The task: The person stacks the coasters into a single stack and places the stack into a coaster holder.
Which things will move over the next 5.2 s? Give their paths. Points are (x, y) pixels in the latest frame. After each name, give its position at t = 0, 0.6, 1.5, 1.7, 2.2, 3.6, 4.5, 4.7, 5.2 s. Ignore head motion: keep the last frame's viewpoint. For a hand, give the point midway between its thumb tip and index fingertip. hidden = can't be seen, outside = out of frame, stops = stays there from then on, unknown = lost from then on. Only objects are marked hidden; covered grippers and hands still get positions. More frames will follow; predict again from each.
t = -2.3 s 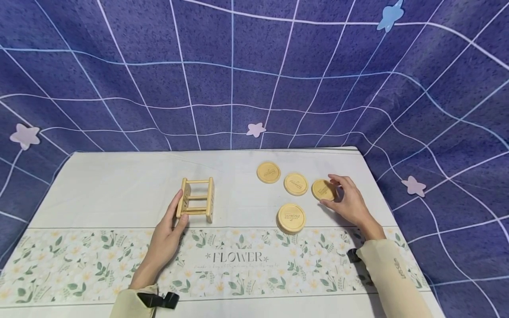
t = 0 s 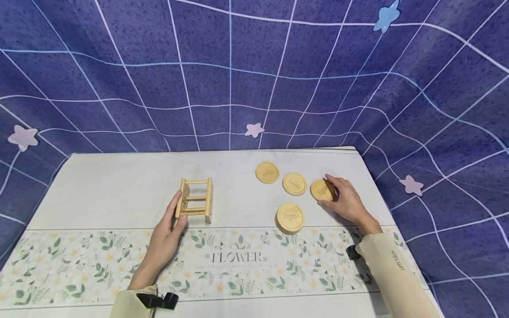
round wooden coaster: (322, 190) (323, 190) (324, 191) (324, 194) (325, 196) (316, 200) (309, 205) (306, 205) (301, 209)
right hand: (317, 189) (318, 189) (319, 190) (320, 192) (320, 195) (312, 199) (305, 203) (302, 204) (296, 207)

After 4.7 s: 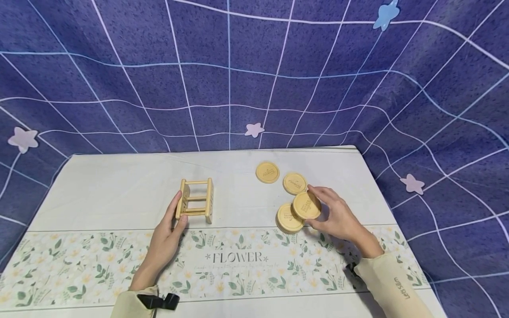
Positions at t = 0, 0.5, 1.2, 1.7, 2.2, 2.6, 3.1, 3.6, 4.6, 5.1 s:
round wooden coaster: (307, 205) (301, 208) (296, 212) (293, 213) stops
right hand: (302, 204) (296, 207) (291, 211) (288, 212) (286, 213) (286, 214) (286, 214) (287, 213) (293, 198) (294, 189)

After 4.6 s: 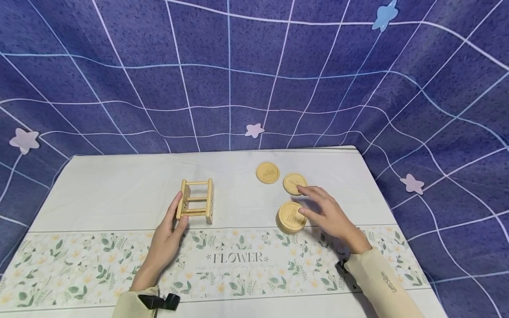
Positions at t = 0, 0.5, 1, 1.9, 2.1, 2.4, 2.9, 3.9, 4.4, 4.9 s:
right hand: (293, 198) (295, 189) (296, 188) (295, 184) (294, 183) (293, 183) (293, 182) (290, 182) stops

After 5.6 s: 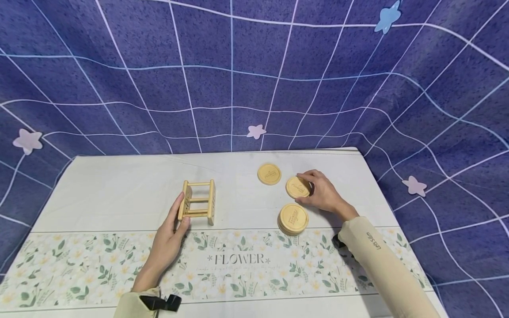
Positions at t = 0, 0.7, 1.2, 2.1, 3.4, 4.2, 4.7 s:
round wooden coaster: (298, 187) (299, 188) (299, 188) (302, 189) (303, 190) (302, 196) (302, 200)
right hand: (292, 187) (292, 188) (293, 188) (295, 188) (297, 190) (295, 196) (294, 201)

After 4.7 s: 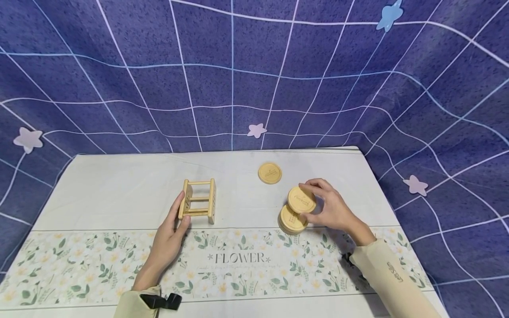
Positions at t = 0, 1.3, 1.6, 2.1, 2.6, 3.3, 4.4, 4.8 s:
round wooden coaster: (302, 200) (298, 210) (298, 211) stops
right hand: (295, 200) (292, 211) (291, 213) (289, 214) (289, 215) (288, 216) (295, 201) (296, 199)

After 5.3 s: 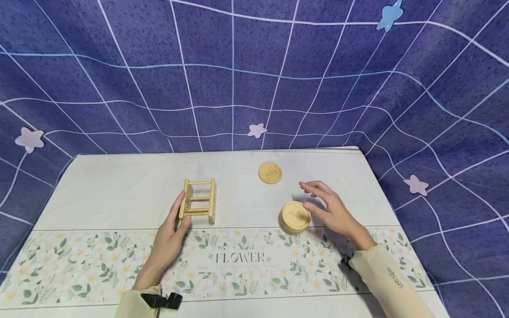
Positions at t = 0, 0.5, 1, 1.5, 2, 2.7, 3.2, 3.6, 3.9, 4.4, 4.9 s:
round wooden coaster: (270, 173) (270, 173) (270, 173) (270, 173) (270, 173) (270, 173) (270, 173) (270, 173) (270, 173) (275, 175) (280, 180)
right hand: (297, 194) (296, 187) (293, 181) (290, 178) (284, 177) (282, 171) (278, 172) (277, 175) (276, 179) stops

